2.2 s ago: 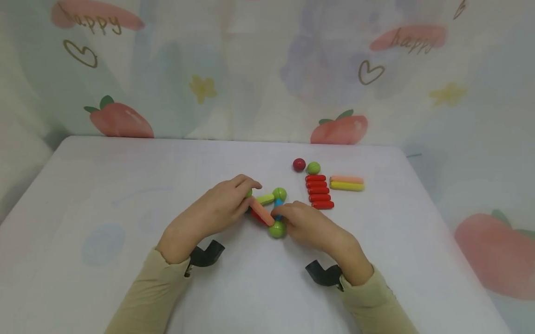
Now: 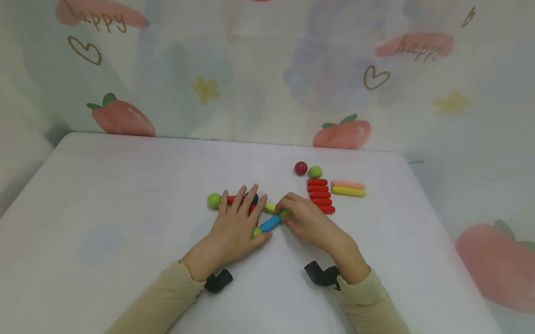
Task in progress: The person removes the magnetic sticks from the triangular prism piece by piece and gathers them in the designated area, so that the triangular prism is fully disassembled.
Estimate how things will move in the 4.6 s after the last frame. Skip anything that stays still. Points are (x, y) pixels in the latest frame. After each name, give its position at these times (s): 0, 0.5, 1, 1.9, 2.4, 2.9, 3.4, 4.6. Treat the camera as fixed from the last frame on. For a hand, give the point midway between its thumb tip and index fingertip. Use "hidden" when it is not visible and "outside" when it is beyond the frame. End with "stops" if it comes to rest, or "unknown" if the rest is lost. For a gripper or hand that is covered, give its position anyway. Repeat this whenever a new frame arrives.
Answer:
green magnetic ball: (284, 214) (283, 216) (289, 216) (292, 204) (307, 185) (314, 168) (313, 162) (309, 160)
right hand: (287, 217) (287, 219) (291, 221) (297, 207) (311, 187) (319, 172) (320, 162) (316, 158)

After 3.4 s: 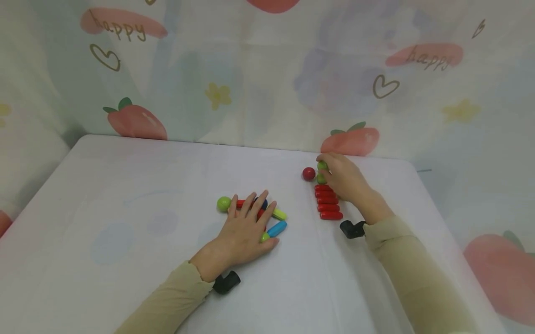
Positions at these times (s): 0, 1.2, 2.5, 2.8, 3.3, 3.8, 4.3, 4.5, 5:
right hand: (328, 168) (324, 164) (313, 197) (301, 206) (287, 226) (281, 234) (280, 237) (280, 238) (288, 233)

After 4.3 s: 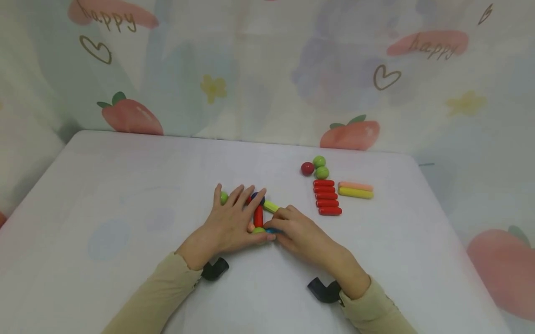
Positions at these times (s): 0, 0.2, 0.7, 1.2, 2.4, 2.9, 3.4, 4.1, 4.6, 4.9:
light blue magnetic stick: (273, 231) (273, 231) (283, 227) (299, 218) (331, 216) stops
right hand: (278, 234) (278, 235) (285, 230) (300, 221) (333, 219) (333, 219) (319, 216) (287, 208) (279, 208) (279, 208)

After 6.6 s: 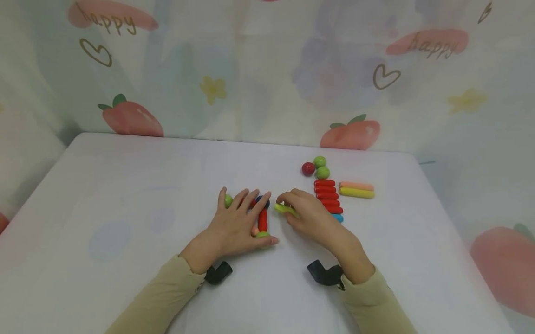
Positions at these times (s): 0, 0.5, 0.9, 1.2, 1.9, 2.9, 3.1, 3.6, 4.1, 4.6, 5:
green magnetic ball: (262, 235) (262, 235) (262, 235) (262, 235) (262, 235) (262, 235) (262, 235) (262, 235) (267, 234) (281, 224) (282, 226)
lime green magnetic stick: (286, 210) (297, 211) (308, 212) (313, 214) (327, 213) (328, 223) (327, 225) (325, 225) (328, 226) (332, 226) (335, 226)
short red magnetic stick: (262, 221) (262, 221) (262, 221) (262, 221) (262, 221) (262, 221) (262, 221) (262, 221) (263, 217) (267, 212) (270, 213)
long peach magnetic stick: (255, 231) (255, 231) (255, 231) (255, 231) (255, 231) (255, 231) (255, 231) (255, 231) (259, 227) (262, 224) (264, 224)
dark blue magnetic ball: (263, 202) (263, 202) (263, 202) (263, 202) (263, 202) (263, 202) (263, 202) (263, 202) (258, 198) stops
right hand: (289, 210) (300, 214) (311, 215) (316, 217) (330, 217) (333, 226) (334, 227) (331, 224) (317, 220) (296, 225) (286, 227)

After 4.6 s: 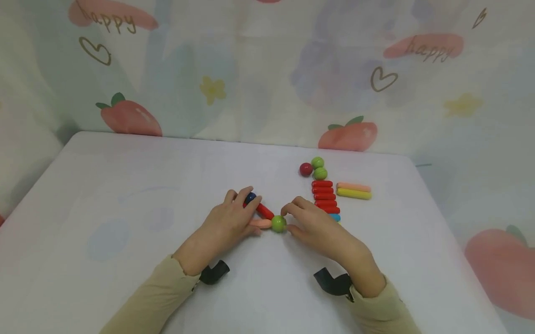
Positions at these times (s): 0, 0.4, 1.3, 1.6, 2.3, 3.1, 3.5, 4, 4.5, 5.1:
green magnetic ball: (278, 224) (279, 225) (280, 224) (279, 224) (288, 223) (293, 217) (297, 203) (299, 181) (298, 167) (293, 161)
right hand: (294, 225) (284, 227) (283, 225) (282, 226) (290, 228) (297, 220) (301, 207) (303, 184) (301, 167) (297, 160)

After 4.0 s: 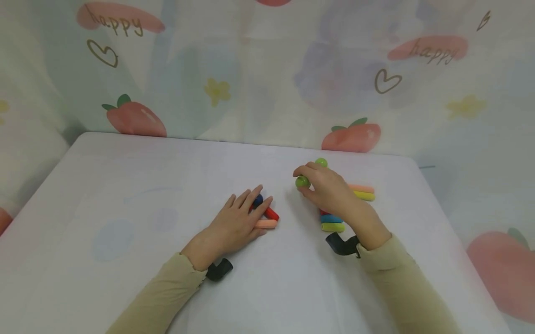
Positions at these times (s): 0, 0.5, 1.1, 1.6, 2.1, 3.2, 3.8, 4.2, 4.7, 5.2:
green magnetic ball: (303, 182) (301, 168) (296, 162) (294, 165) stops
right hand: (306, 185) (304, 168) (301, 161) (300, 163) (298, 167) (286, 207) (279, 212) stops

